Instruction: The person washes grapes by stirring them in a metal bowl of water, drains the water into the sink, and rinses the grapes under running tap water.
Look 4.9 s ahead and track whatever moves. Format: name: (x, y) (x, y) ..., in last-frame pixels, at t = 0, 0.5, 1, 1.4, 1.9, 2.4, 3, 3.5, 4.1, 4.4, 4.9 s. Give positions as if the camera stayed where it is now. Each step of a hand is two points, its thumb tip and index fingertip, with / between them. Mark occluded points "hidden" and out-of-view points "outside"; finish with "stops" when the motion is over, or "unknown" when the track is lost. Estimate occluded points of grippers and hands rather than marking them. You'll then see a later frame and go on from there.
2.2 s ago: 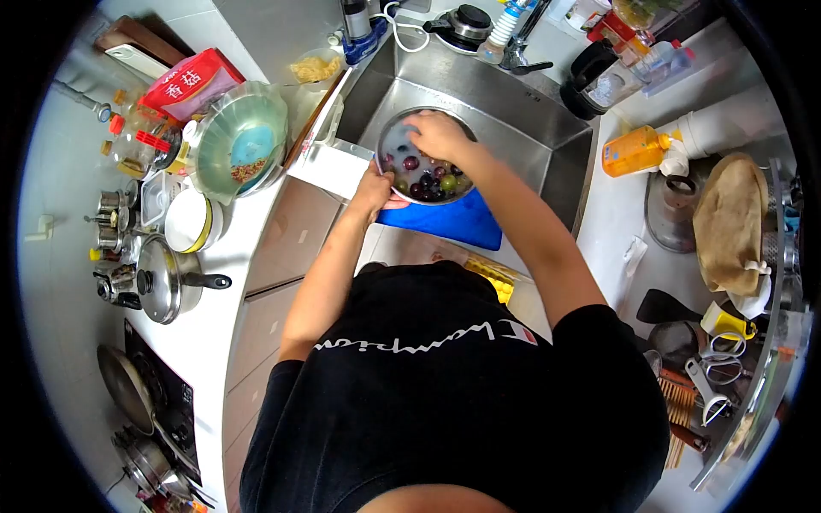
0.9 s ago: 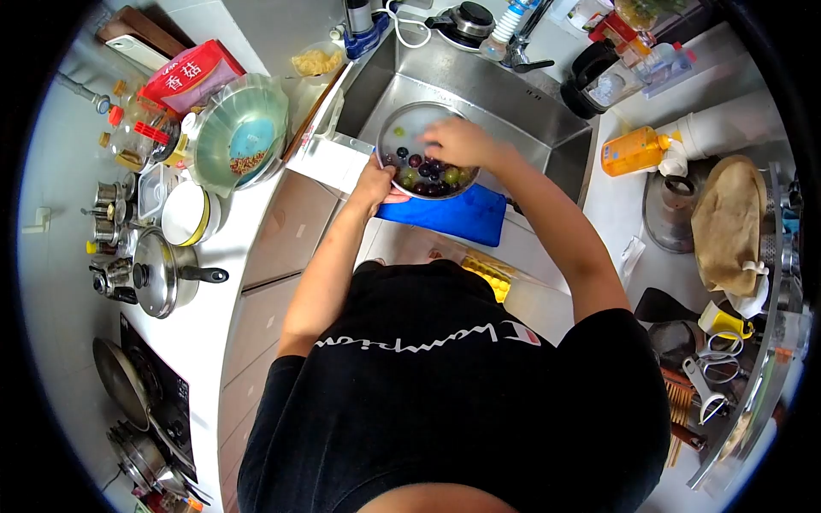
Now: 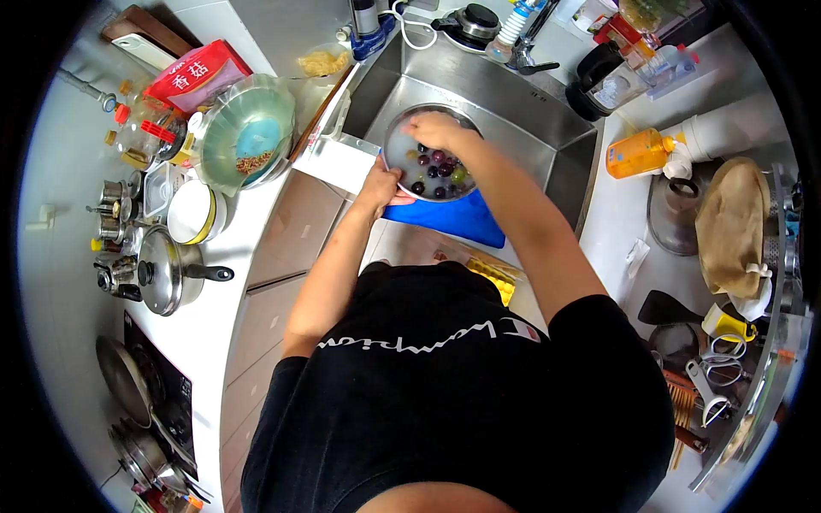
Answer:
right hand: (405, 135)/(409, 127) (434, 168)/(419, 155) (410, 136)/(419, 135) (420, 138)/(419, 130) (425, 169)/(412, 153) (402, 155)/(408, 149) (416, 131)/(431, 125) (441, 160)/(428, 145) (424, 163)/(419, 147) (421, 131)/(424, 122) (426, 166)/(418, 160)

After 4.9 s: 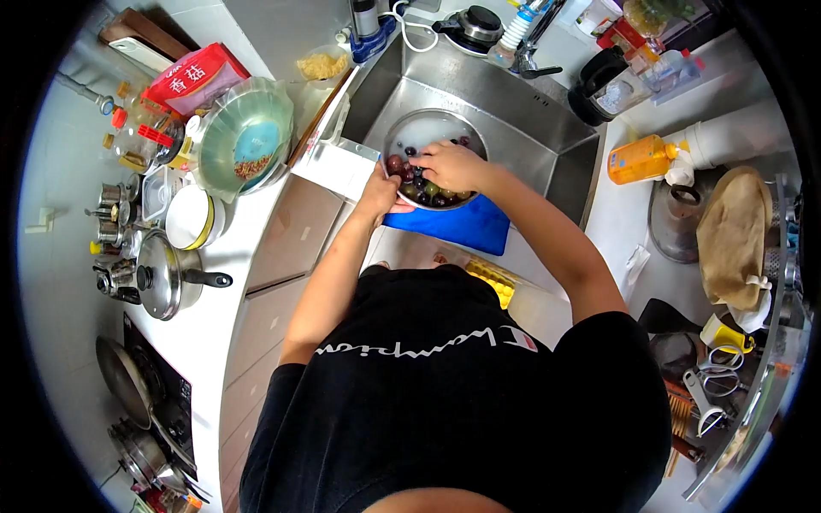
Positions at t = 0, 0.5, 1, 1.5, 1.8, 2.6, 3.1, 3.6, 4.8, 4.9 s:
right hand: (425, 173)/(418, 166) (412, 142)/(427, 132) (435, 160)/(428, 147) (416, 171)/(414, 161) (437, 142)/(436, 131) (426, 147)/(419, 138) (425, 173)/(417, 160) (407, 148)/(421, 135) (409, 166)/(402, 153) (404, 174)/(394, 163)

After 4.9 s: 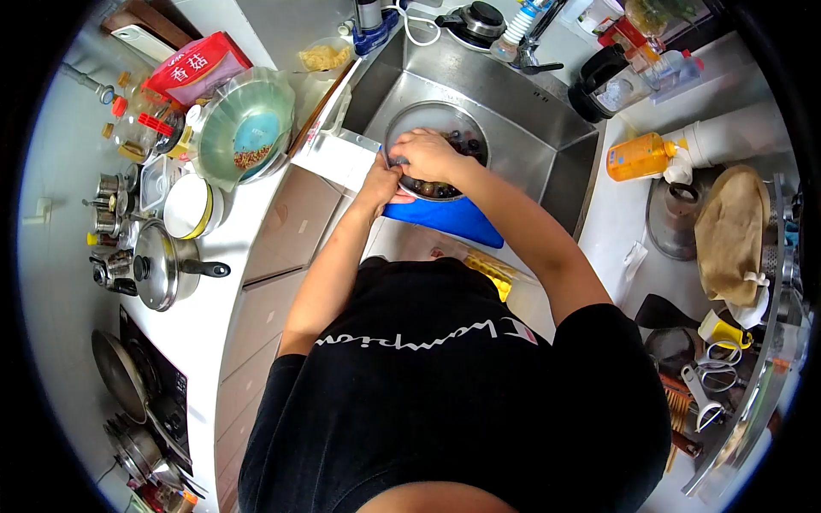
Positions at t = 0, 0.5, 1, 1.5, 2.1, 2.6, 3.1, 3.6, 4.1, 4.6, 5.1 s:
right hand: (405, 165)/(395, 154) (408, 143)/(403, 136) (415, 154)/(410, 150) (409, 147)/(417, 142) (400, 146)/(407, 135) (442, 140)/(448, 122) (426, 145)/(421, 139) (405, 139)/(408, 133) (441, 143)/(440, 127) (432, 156)/(428, 139) (406, 147)/(409, 139)

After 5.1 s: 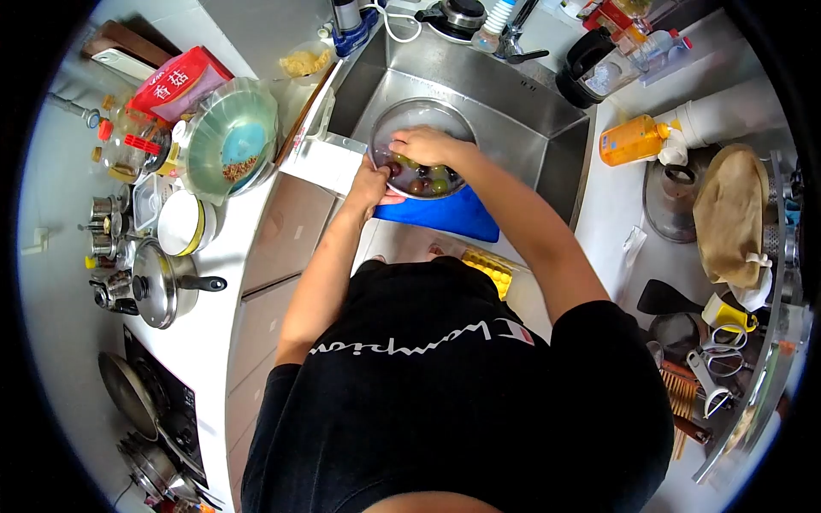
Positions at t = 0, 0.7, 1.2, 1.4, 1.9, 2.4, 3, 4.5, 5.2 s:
round metal bowl: (422, 147) (422, 147) (423, 148) (421, 148) (423, 147) (423, 147) (422, 148) (416, 100) (417, 100)
purple and green grapes: (422, 173) (414, 160) (405, 156) (416, 157) (418, 157) (416, 165) (418, 163) (406, 100) (404, 100)
left hand: (387, 169)/(385, 152) (389, 168)/(385, 150) (388, 168)/(386, 152) (390, 170)/(384, 149) (386, 167)/(385, 154) (386, 167)/(386, 152) (390, 171)/(389, 156) (389, 95)/(391, 90) (391, 90)/(395, 86)
right hand: (393, 147)/(395, 138) (423, 121)/(421, 132) (413, 183)/(397, 151) (439, 153)/(420, 137) (410, 177)/(399, 150) (401, 146)/(409, 127) (419, 135)/(425, 116) (417, 93)/(431, 76) (415, 88)/(431, 72)

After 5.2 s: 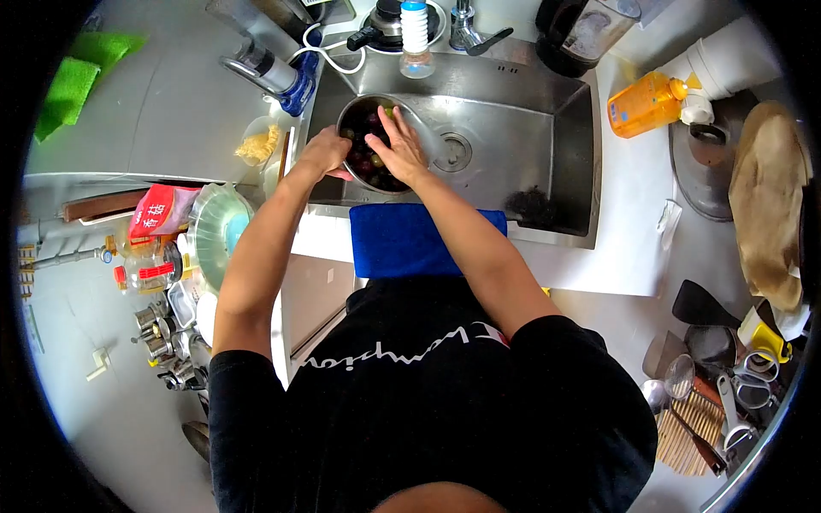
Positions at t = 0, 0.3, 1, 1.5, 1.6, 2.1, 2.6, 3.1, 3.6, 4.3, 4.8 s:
round metal bowl: (380, 144) (384, 140) (390, 139) (392, 138) (392, 138) (391, 140) (402, 136) (403, 143) (410, 140) (418, 120) (411, 104)
purple and green grapes: (367, 150) (371, 146) (377, 143) (382, 143) (383, 143) (387, 147) (392, 137) (397, 142) (401, 146) (420, 122) (414, 109)
left hand: (348, 147)/(353, 136) (351, 163)/(350, 149) (363, 132)/(353, 138) (369, 123)/(359, 134) (371, 122)/(359, 132) (376, 126)/(364, 136) (379, 125)/(364, 130) (393, 122)/(377, 116) (372, 161)/(377, 165) (383, 151)/(387, 146) (380, 138)/(382, 132)
right hand: (369, 138)/(383, 108) (370, 135)/(386, 105) (375, 124)/(394, 100) (380, 120)/(399, 98) (381, 119)/(400, 98) (382, 119)/(401, 99) (390, 117)/(409, 94) (399, 116)/(413, 96) (401, 124)/(403, 97) (497, 38)/(498, 38) (497, 40)/(499, 43)

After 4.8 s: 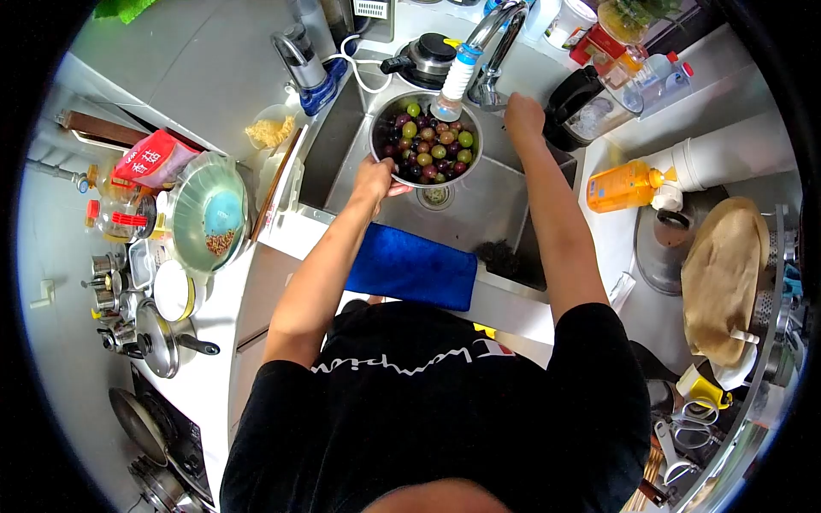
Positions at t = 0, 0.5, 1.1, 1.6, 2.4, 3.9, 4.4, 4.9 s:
round metal bowl: (426, 140) (426, 138) (427, 146) (425, 151) (434, 165) (418, 156) (424, 165) (429, 152)
purple and green grapes: (427, 145) (429, 143) (426, 154) (423, 156) (437, 170) (417, 160) (425, 170) (429, 155)
left hand: (391, 161)/(392, 156) (392, 161)/(393, 155) (398, 170)/(399, 161) (400, 178)/(402, 175) (405, 192)/(400, 187) (393, 185)/(390, 174) (396, 196)/(403, 197) (403, 178)/(406, 174)
right hand: (513, 104)/(514, 107) (512, 106)/(514, 110) (422, 118)/(424, 122) (448, 139)/(440, 137) (483, 164)/(482, 160) (512, 110)/(508, 114) (517, 99)/(512, 101) (503, 109)/(502, 105)

